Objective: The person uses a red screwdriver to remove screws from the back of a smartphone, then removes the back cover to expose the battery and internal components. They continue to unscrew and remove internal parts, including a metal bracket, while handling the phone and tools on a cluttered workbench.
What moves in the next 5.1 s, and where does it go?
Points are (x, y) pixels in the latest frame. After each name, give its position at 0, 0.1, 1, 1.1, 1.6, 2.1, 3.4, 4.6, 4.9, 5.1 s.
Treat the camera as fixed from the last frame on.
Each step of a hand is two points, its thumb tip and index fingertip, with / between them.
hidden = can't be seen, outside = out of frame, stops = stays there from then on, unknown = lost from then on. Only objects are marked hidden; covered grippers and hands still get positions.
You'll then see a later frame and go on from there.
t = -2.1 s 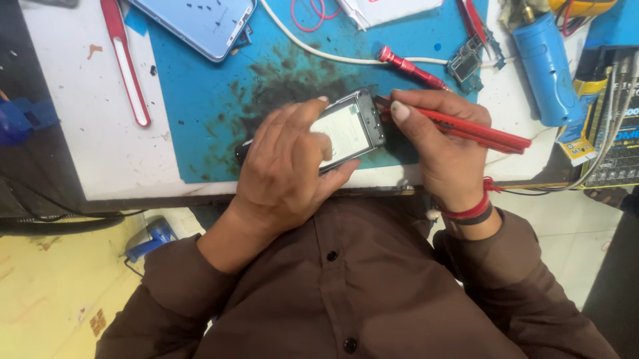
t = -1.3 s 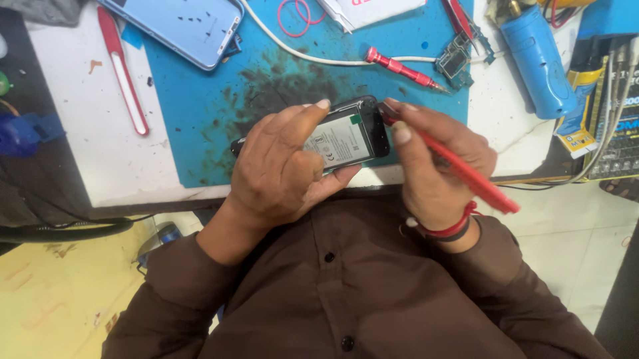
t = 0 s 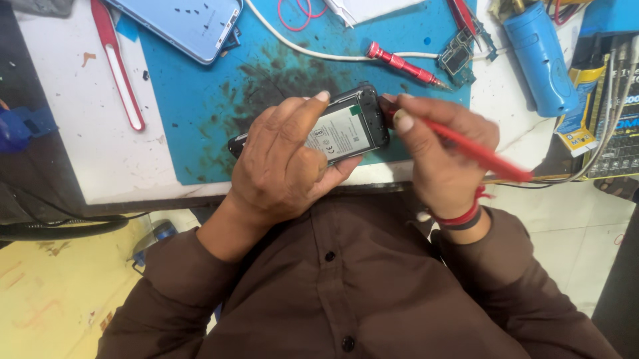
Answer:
opened black smartphone: (318, 134) (317, 134) (297, 128) (297, 128) (297, 129) (297, 131) (297, 131) (288, 126) stops
red utility knife: (459, 143) (464, 135) (396, 164) (397, 164) (409, 150) (487, 16) (473, 28) stops
red precision screwdriver: (407, 67) (407, 67) (407, 67) (407, 67) (407, 67) (407, 67) (410, 86) (375, 67) (375, 69) (382, 63)
left hand: (359, 156)/(307, 160) (360, 159)/(307, 162) (338, 162)/(339, 111) (338, 162)/(338, 112) (340, 161)/(340, 110) (336, 165)/(338, 114) (336, 163)/(339, 113) (337, 155)/(338, 115) (340, 153)/(338, 117) (348, 152)/(340, 115)
right hand: (403, 117)/(405, 100) (408, 115)/(408, 97) (366, 125)/(361, 112) (364, 122)/(362, 109) (370, 118)/(369, 96) (446, 43)/(443, 5) (411, 96)/(461, 68) (392, 62)/(395, 29) (389, 69)/(392, 38) (388, 69)/(393, 38)

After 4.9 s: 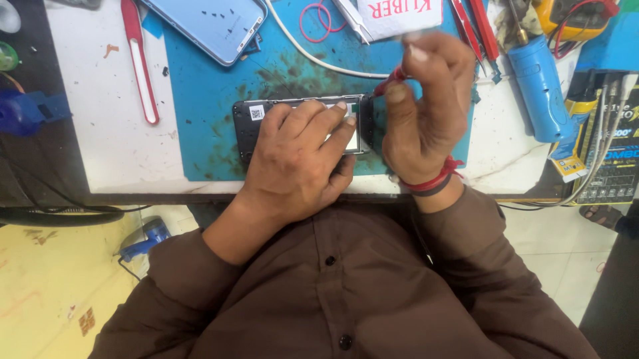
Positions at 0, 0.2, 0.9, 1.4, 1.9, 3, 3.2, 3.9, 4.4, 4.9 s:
red precision screwdriver: (391, 80) (398, 74) (450, 100) (432, 150) (419, 165) (410, 198) (411, 196) (410, 194) (412, 193) (410, 203)
left hand: (349, 157)/(350, 123) (357, 156)/(352, 121) (360, 168)/(349, 124) (350, 155)/(348, 144) (353, 154)/(349, 144) (353, 153)/(349, 140) (352, 150)/(349, 138) (353, 149)/(350, 136) stops
right hand: (402, 81)/(408, 53) (401, 81)/(409, 53) (460, 101)/(515, 65) (441, 145)/(485, 125) (409, 153)/(456, 146) (376, 163)/(382, 157) (382, 159)/(389, 151) (379, 163)/(386, 158) (379, 165)/(383, 158) (370, 174)/(373, 166)

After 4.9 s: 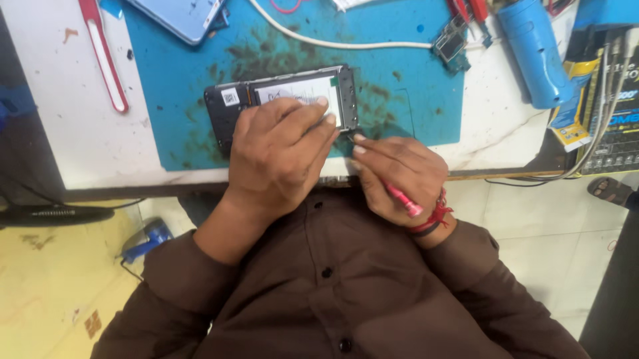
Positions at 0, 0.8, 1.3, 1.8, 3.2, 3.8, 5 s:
opened black smartphone: (283, 105) (279, 110) (280, 115) (274, 114) (284, 121) (279, 121) (278, 114)
red utility knife: (478, 9) (478, 9) (478, 9) hidden (433, 144) (425, 149) (507, 128)
red precision screwdriver: (393, 189) (399, 186) (407, 112) (408, 93) stops
small black phone bracket: (348, 98) (348, 98) (348, 98) (348, 98) (348, 98) (348, 98) (337, 116)
left hand: (333, 135)/(331, 119) (332, 138)/(330, 122) (150, 16)/outside (345, 146)/(315, 68) (346, 151)/(300, 126) (347, 151)/(295, 133) (340, 146)/(330, 89)
right hand: (356, 161)/(358, 152) (362, 154)/(366, 146) (380, 127)/(409, 150) outside (387, 111)/(389, 85) (380, 114)/(383, 92) (447, 112)/(427, 97)

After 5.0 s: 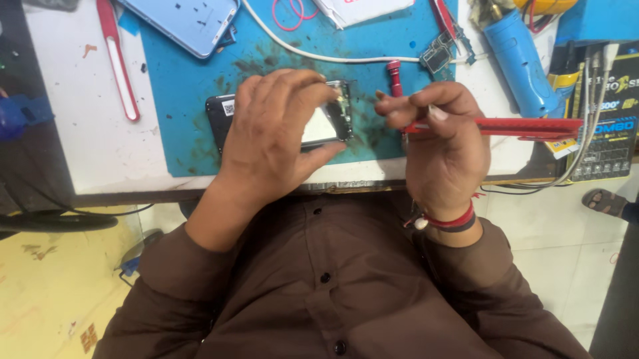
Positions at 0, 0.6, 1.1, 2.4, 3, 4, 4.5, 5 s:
opened black smartphone: (282, 119) (274, 116) (274, 119) (283, 115) (278, 121) (348, 125) (344, 127) (341, 144)
red utility knife: (494, 128) (389, 84) (397, 87) (469, 134) (479, 167) (497, 190) (477, 203) (499, 174)
small black phone bracket: (336, 120) hidden hidden hidden outside stops
left hand: (340, 149)/(330, 94) (319, 143)/(306, 134) (318, 143)/(306, 134) outside (261, 163)/(212, 87) (386, 156)/(391, 83) (385, 152)/(386, 93) (389, 173)/(364, 146)
right hand: (439, 115)/(420, 101) (361, 108)/(337, 88) (374, 91)/(342, 89) (426, 126)/(396, 121) (450, 139)/(429, 117) (455, 157)/(463, 129) (430, 157)/(442, 134) (445, 174)/(432, 158)

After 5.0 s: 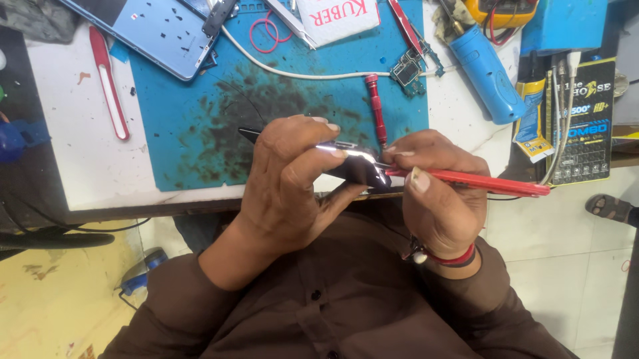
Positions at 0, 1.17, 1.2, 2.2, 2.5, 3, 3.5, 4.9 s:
red utility knife: (467, 181) (432, 245) (431, 246) (481, 197) (485, 197) (425, 255) (422, 248) (486, 193)
left hand: (367, 183)/(334, 157) (355, 183)/(322, 153) (355, 184)/(322, 153) (362, 186)/(318, 172) (361, 187)/(318, 168) (349, 181)/(313, 153) (351, 174)/(312, 148) (354, 168)/(305, 146)
right hand: (418, 182)/(405, 167) (378, 190)/(393, 181) (377, 190)/(392, 181) (400, 195)/(394, 173) (401, 196)/(395, 181) (376, 201)/(392, 191) (378, 193)/(390, 184) (400, 183)/(398, 169)

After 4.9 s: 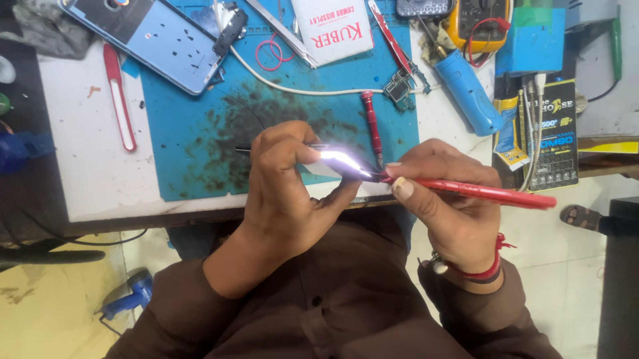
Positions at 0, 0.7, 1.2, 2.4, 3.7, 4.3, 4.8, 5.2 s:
opened black smartphone: (315, 162) (286, 159) (263, 163) (249, 161) (225, 154) (238, 172) (270, 185) (279, 182)
red utility knife: (469, 189) (437, 208) (365, 209) (389, 194) (401, 236) (364, 229) (382, 169) (374, 186)
left hand: (352, 173)/(312, 150) (328, 176)/(318, 164) (297, 196)/(278, 165) (291, 178)/(222, 158) (190, 169)/(243, 101) (208, 186)/(268, 122) (205, 156)/(302, 147) (224, 161)/(293, 139)
right hand: (395, 184)/(392, 172) (354, 188)/(361, 169) (308, 190)/(311, 179) (339, 179)/(342, 138) (360, 194)/(355, 172) (320, 202)/(320, 188) (337, 168)/(324, 150) (359, 160)/(321, 146)

